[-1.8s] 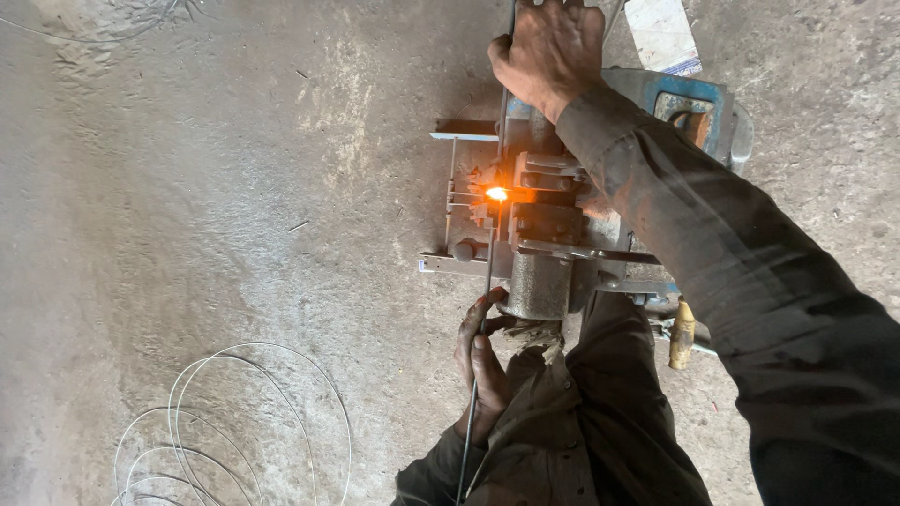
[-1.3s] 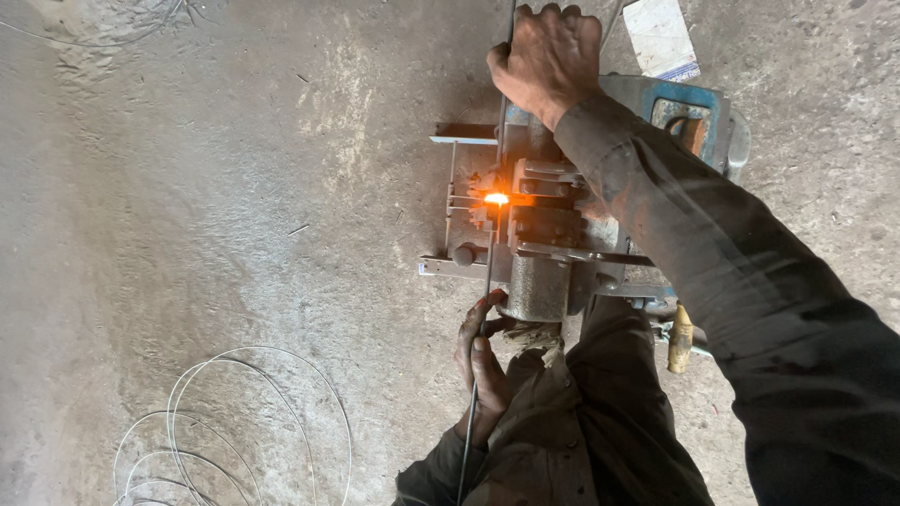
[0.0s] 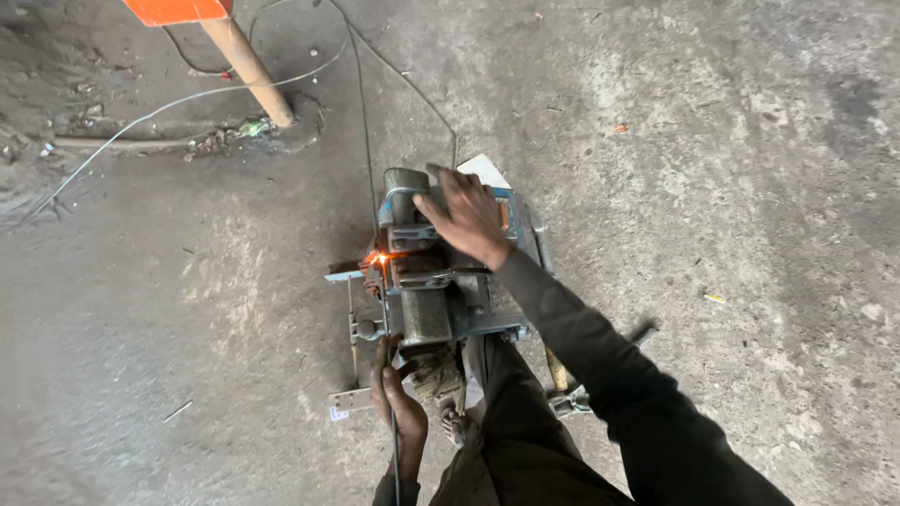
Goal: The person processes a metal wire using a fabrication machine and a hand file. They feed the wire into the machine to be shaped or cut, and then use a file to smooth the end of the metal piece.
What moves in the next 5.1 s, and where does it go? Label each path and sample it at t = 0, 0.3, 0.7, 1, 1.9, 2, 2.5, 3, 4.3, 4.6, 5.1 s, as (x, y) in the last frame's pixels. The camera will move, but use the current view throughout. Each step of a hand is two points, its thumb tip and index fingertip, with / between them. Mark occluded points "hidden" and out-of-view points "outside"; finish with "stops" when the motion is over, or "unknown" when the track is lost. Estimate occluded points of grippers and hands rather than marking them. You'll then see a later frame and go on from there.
long metal wire: (385, 302) (386, 302) (394, 296) (393, 297) (394, 284) (396, 281) (394, 277) (387, 269) (402, 276) stops
hand file with yellow wooden handle: (554, 360) (554, 360) (554, 360) (554, 360) (554, 360) (554, 360) (545, 257) (551, 248) (561, 254) (557, 259) (550, 260)
left hand: (387, 368)/(385, 334) (384, 368)/(381, 333) (396, 356)/(394, 323) (397, 352)/(398, 319) (394, 346)/(391, 314) (396, 343)/(393, 312) (394, 340)/(388, 309) (386, 337)/(382, 305) (400, 341)/(400, 311) (401, 340)/(400, 309) (404, 334)/(401, 305)
right hand: (417, 199)/(431, 166) (478, 262)/(497, 227) (435, 285)/(464, 200) (442, 284)/(462, 200) (498, 264)/(523, 215) (534, 264)/(565, 233) (543, 259)/(563, 245) (555, 261)/(553, 271) (564, 261)/(568, 260) (560, 266)/(561, 259) (560, 266)/(570, 265)

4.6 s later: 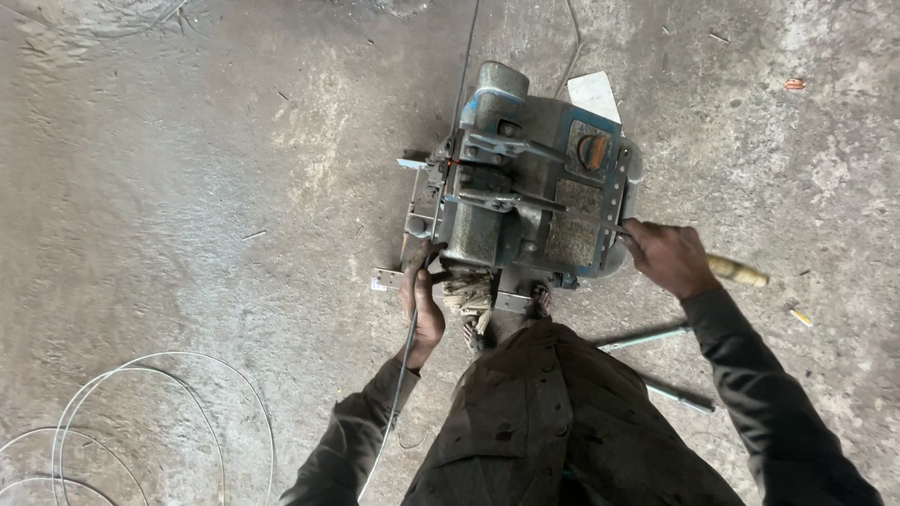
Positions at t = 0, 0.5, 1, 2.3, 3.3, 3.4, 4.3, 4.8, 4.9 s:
long metal wire: (439, 205) (441, 208) (435, 214) (438, 204) (429, 216) (427, 215) (449, 185) (424, 167) (430, 159)
hand file with yellow wooden handle: (622, 231) (611, 234) (605, 245) (597, 250) (613, 230) (610, 227) (634, 231) (627, 312) (627, 312)
left hand: (417, 273)/(428, 239) (424, 267)/(430, 235) (422, 272)/(428, 237) (421, 276)/(431, 242) (430, 291)/(410, 253) (434, 290)/(415, 257) (410, 269)/(421, 262) (428, 226)/(414, 222) (430, 215)/(418, 216)
right hand: (623, 238)/(627, 230) (623, 240)/(635, 241) (622, 234)/(631, 235) (615, 262)/(620, 263) (621, 242)/(623, 231) (615, 235)/(619, 224) (626, 212)/(629, 205) (623, 156)/(618, 147) (624, 133)/(617, 126)

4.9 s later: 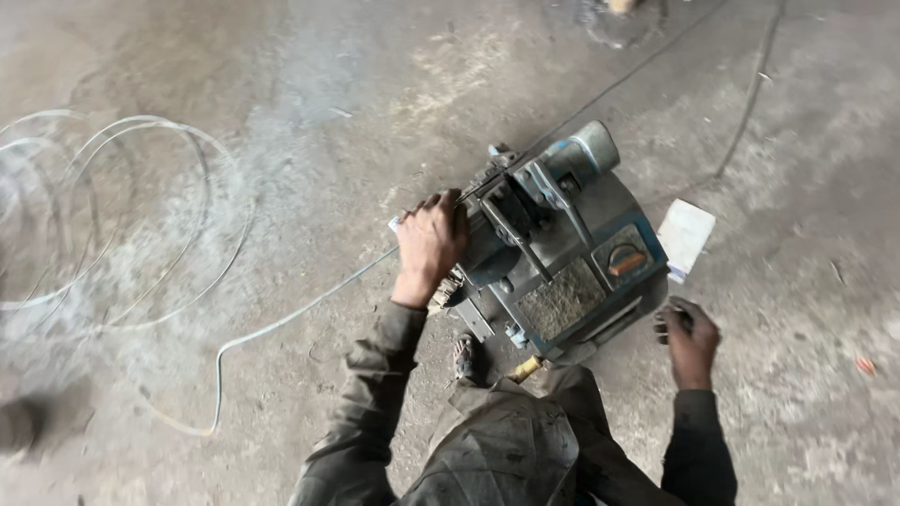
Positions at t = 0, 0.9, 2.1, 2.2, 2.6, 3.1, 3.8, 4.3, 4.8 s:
long metal wire: (503, 170) (545, 186) (529, 224) (529, 224) (530, 226) (541, 237) (540, 236) (515, 235) (491, 246)
left hand: (462, 206)/(454, 199) (503, 214)/(493, 211) (472, 251)/(454, 249) (465, 256)/(441, 254) (441, 269)/(436, 276) (456, 280)/(454, 278) (458, 278)/(454, 277) (375, 306)/(375, 301) (287, 325)/(283, 316)
right hand: (667, 308)/(668, 298) (705, 144)/(705, 135) (663, 156)/(660, 151) (662, 160)/(659, 156) (663, 156)/(657, 153) (671, 158)/(665, 158) (678, 153)/(667, 151) (681, 153)/(657, 155) (664, 159)/(656, 156)

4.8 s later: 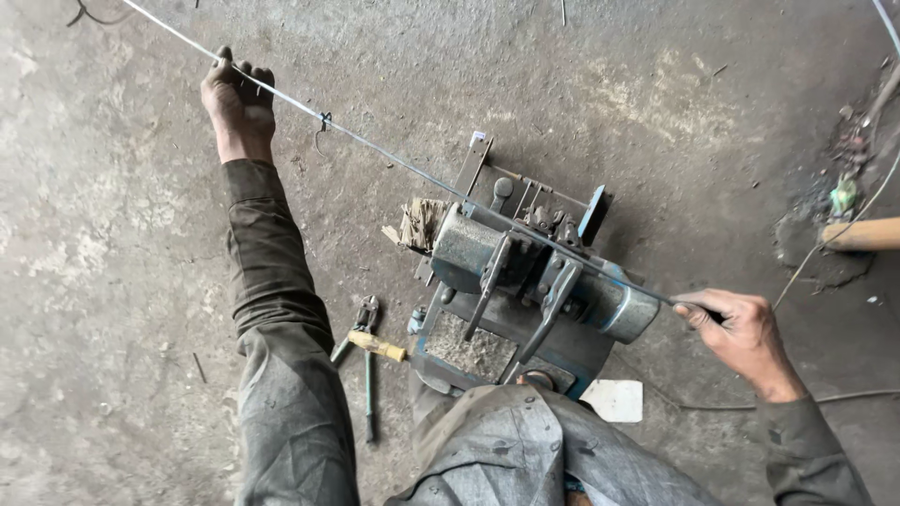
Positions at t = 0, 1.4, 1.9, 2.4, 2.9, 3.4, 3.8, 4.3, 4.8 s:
long metal wire: (471, 202) (458, 194) (455, 184) (418, 115) (361, 23) (321, 32) (324, 40) outside outside
hand file with yellow wooden handle: (429, 365) (429, 365) (429, 365) (429, 365) (429, 365) (506, 362) (387, 302) (374, 151) outside
left hand: (222, 56)/(227, 42) (203, 80)/(202, 64) (183, 86)/(193, 88) (131, 53)/(181, 53) outside outside outside outside outside
right hand: (681, 304)/(680, 293) (679, 280)/(682, 276) (672, 258)/(671, 251) (724, 263)/(764, 253) (494, 335)/(504, 330) (503, 350)/(509, 350) (403, 326)/(406, 328) (401, 200)/(443, 186) (166, 30)/outside

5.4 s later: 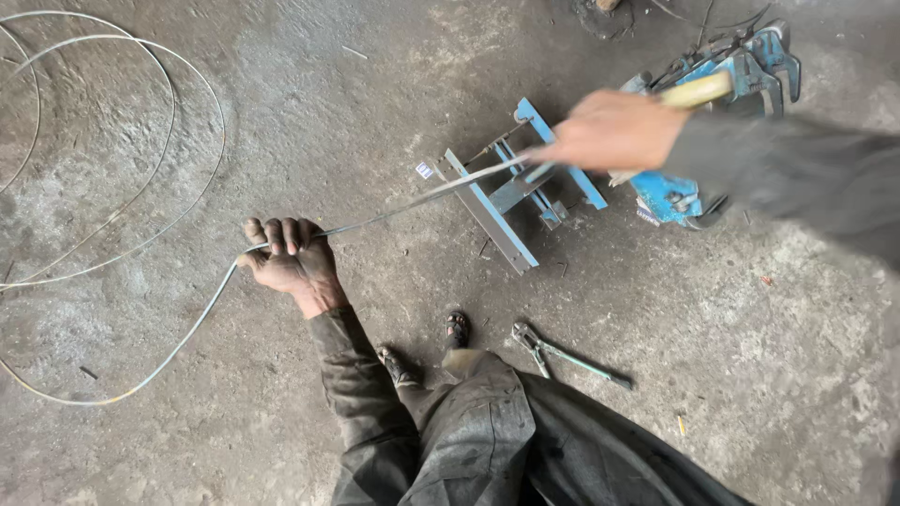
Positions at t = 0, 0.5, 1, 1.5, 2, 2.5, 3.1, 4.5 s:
long metal wire: (368, 221) (363, 225) (409, 184) (459, 118) (489, 18) outside outside outside
hand file with yellow wooden handle: (513, 162) (501, 168) (681, 136) outside (638, 113) (639, 188) (645, 181) (637, 131)
left hand: (229, 256)/(253, 229) (228, 259)/(251, 229) (137, 238)/(187, 234) outside/(58, 210) outside unknown
right hand: (581, 143)/(539, 149) (598, 147)/(556, 146) (680, 219)/(682, 185) (500, 228)/(522, 177) (561, 214)/(582, 207) (604, 218)/(604, 228) (589, 237)/(580, 239) (624, 242)/(626, 248)

